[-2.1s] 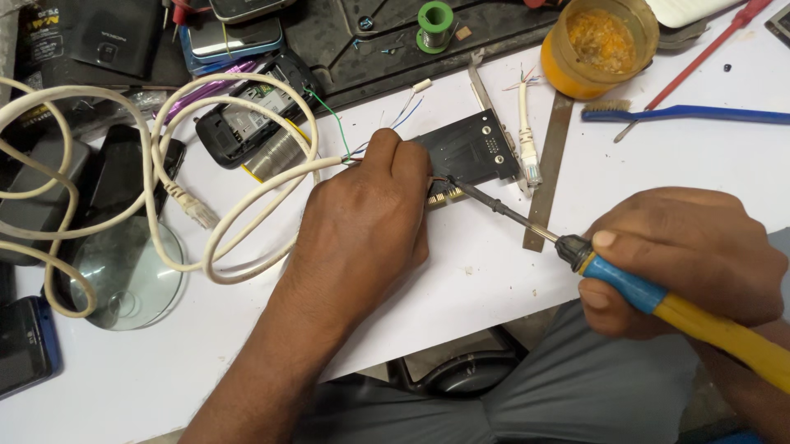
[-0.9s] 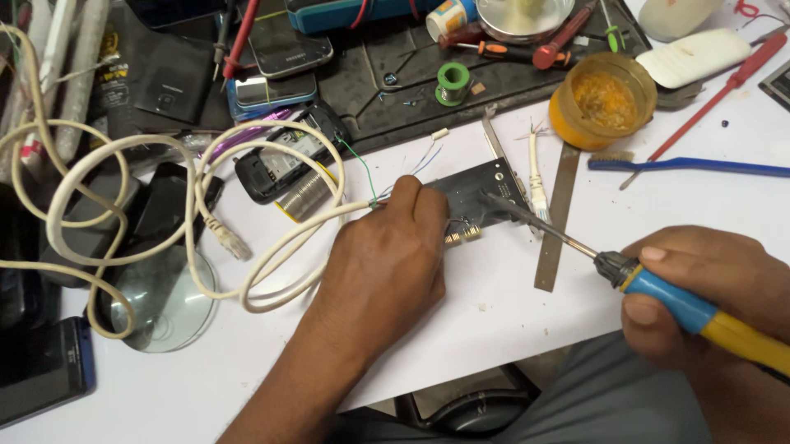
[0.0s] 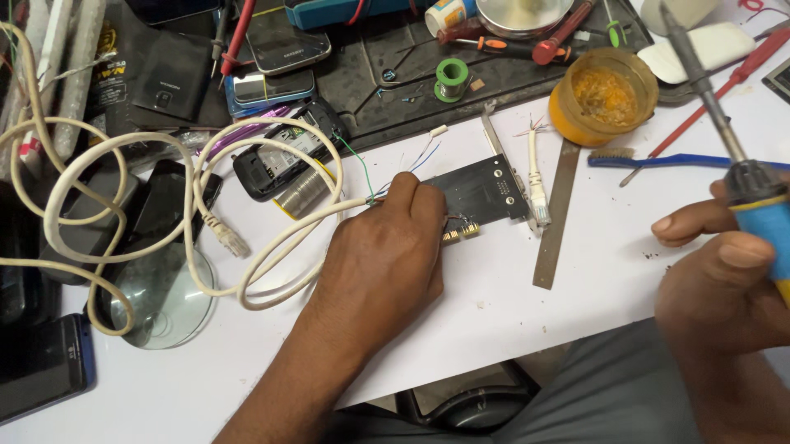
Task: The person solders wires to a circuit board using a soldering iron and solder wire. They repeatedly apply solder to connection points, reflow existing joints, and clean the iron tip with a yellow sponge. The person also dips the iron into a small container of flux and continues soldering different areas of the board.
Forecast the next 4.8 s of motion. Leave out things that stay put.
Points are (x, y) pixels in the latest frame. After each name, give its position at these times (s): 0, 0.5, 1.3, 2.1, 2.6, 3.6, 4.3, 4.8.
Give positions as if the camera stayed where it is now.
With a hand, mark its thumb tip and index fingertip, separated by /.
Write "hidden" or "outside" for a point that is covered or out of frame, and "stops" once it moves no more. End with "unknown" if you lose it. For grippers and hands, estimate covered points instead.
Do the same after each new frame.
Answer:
yellow and blue soldering iron: (765, 222) (758, 218) (750, 227) (630, 300) (626, 301) (641, 294) (643, 304) (633, 301)
right hand: (731, 250)/(732, 208) (723, 247)/(746, 193) (718, 257)/(760, 197) (605, 304)/(636, 263) (602, 311)/(633, 270) (616, 296)/(654, 261) (627, 292)/(653, 269) (619, 290)/(641, 264)

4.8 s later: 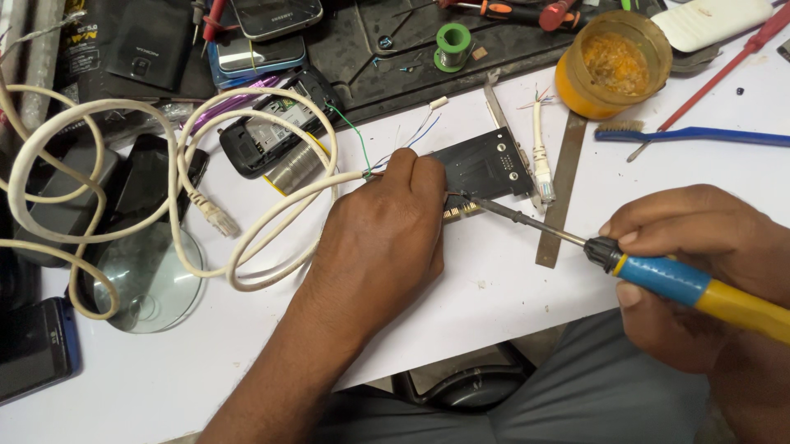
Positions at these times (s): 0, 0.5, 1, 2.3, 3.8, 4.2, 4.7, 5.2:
yellow and blue soldering iron: (634, 269) (633, 272) (629, 270) (688, 216) hidden outside (725, 216) (711, 220)
white network cable with stripped wires: (273, 212) (272, 212) (270, 214) (272, 214) (271, 258) (255, 202) (253, 205) (269, 226)
left hand: (414, 211)/(419, 195) (414, 209)/(419, 196) (414, 209)/(417, 196) (414, 216)/(417, 198) (428, 235)/(426, 214) (419, 190)/(413, 185) (433, 193)/(425, 194) (435, 209)/(430, 200)
right hand: (621, 258)/(645, 231) (625, 258)/(647, 237) (624, 262)/(639, 235) (699, 228)/(707, 186) outside/(770, 261) outside/(769, 207) (715, 228)/(709, 177) (700, 229)/(697, 183)

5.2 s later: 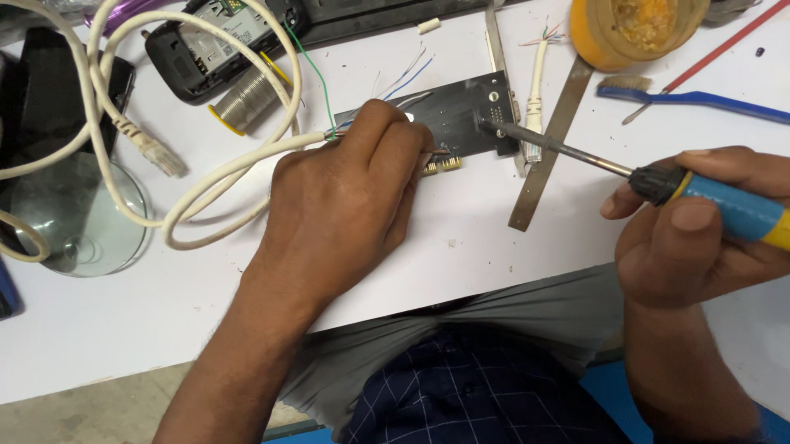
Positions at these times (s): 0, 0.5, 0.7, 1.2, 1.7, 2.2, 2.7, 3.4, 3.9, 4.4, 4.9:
yellow and blue soldering iron: (700, 196) (665, 201) (645, 200) (642, 198) (641, 207) (641, 208) (669, 202) (666, 196) (662, 199) (654, 201) (645, 211)
white network cable with stripped wires: (225, 169) (220, 165) (214, 164) (189, 140) (183, 133) stops
left hand: (418, 154)/(413, 144) (421, 138)/(403, 140) (418, 138)/(403, 140) (420, 161)/(400, 118) (422, 173)/(401, 92) (424, 172)/(399, 91) (378, 168)/(380, 86) (377, 181)/(339, 160) (388, 179)/(351, 158) stops
right hand: (687, 206)/(698, 154) (653, 209)/(677, 160) (635, 211)/(662, 162) (632, 207)/(659, 159) (627, 203)/(653, 164) (622, 208)/(649, 165) (653, 207)/(677, 160) (644, 210)/(679, 156) (643, 203)/(681, 165) (632, 205)/(670, 164) (618, 209)/(660, 172)

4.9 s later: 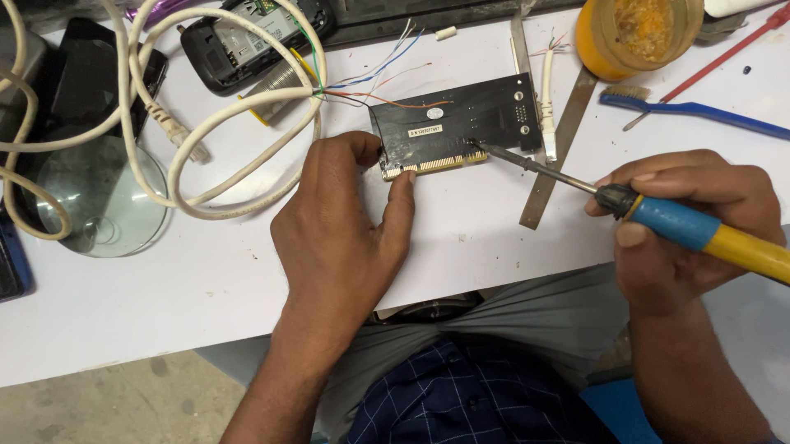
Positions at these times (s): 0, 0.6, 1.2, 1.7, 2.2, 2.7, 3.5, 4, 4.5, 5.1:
yellow and blue soldering iron: (650, 212) (654, 208) (648, 208) (644, 207) (641, 208) (652, 204) (653, 185) (668, 186) (677, 179) (654, 189)
right hand: (624, 210)/(663, 175) (628, 208)/(665, 174) (625, 205)/(663, 173) (625, 204)/(659, 174) (622, 205)/(659, 173) (633, 198)/(664, 169) (652, 175)/(669, 161) (668, 181)/(676, 164) (675, 178)/(688, 161) (651, 184)/(673, 160)

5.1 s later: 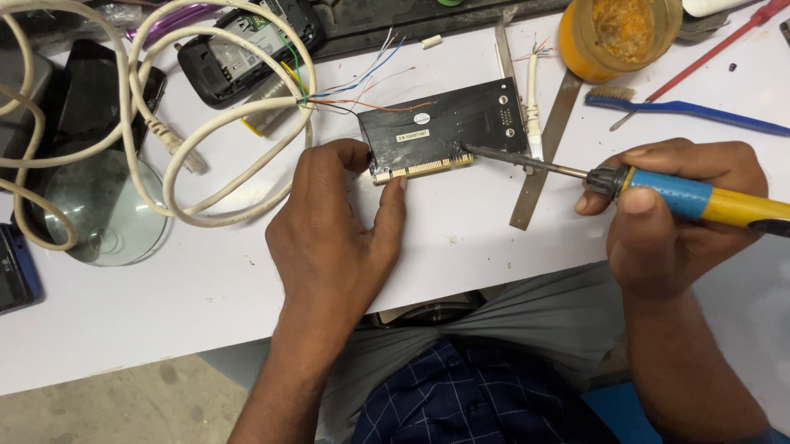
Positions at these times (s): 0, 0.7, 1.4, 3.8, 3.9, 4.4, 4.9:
yellow and blue soldering iron: (641, 186) (639, 190) (634, 194) (603, 206) (605, 205) (619, 198) (620, 197)
right hand: (637, 181)/(658, 157) (635, 184)/(656, 158) (633, 190)/(650, 163) (603, 204)/(601, 191) (611, 203)/(617, 183) (614, 191)/(627, 170) (616, 190)/(631, 170)

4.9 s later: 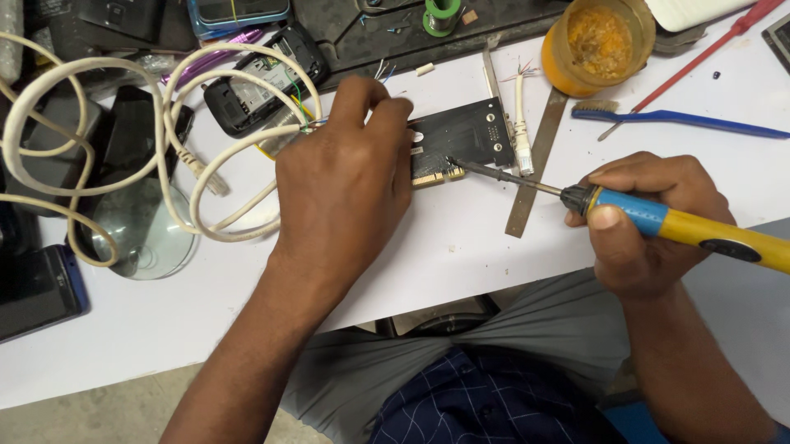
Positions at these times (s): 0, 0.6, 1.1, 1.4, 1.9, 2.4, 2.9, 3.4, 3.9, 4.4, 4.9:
yellow and blue soldering iron: (609, 203) (614, 201) (608, 212) (618, 192) (631, 183) (633, 183) (631, 179) (597, 191) (625, 188) (624, 190) (616, 201)
white network cable with stripped wires: (231, 150) (233, 153) (246, 155) stops
left hand: (405, 135)/(399, 120) (387, 159)/(407, 132) (400, 158)/(414, 145) (399, 161)/(415, 146) (400, 162)/(415, 146) (403, 162)/(417, 146) stops
right hand: (603, 197)/(618, 177) (611, 196)/(623, 172) (598, 206)/(613, 181) (620, 184)/(623, 172) (635, 178)/(633, 164) (637, 174)/(624, 165) (635, 169)/(623, 163) (599, 185)/(600, 167) (624, 177)/(620, 167) (621, 178)/(619, 168) (616, 193)/(618, 174)

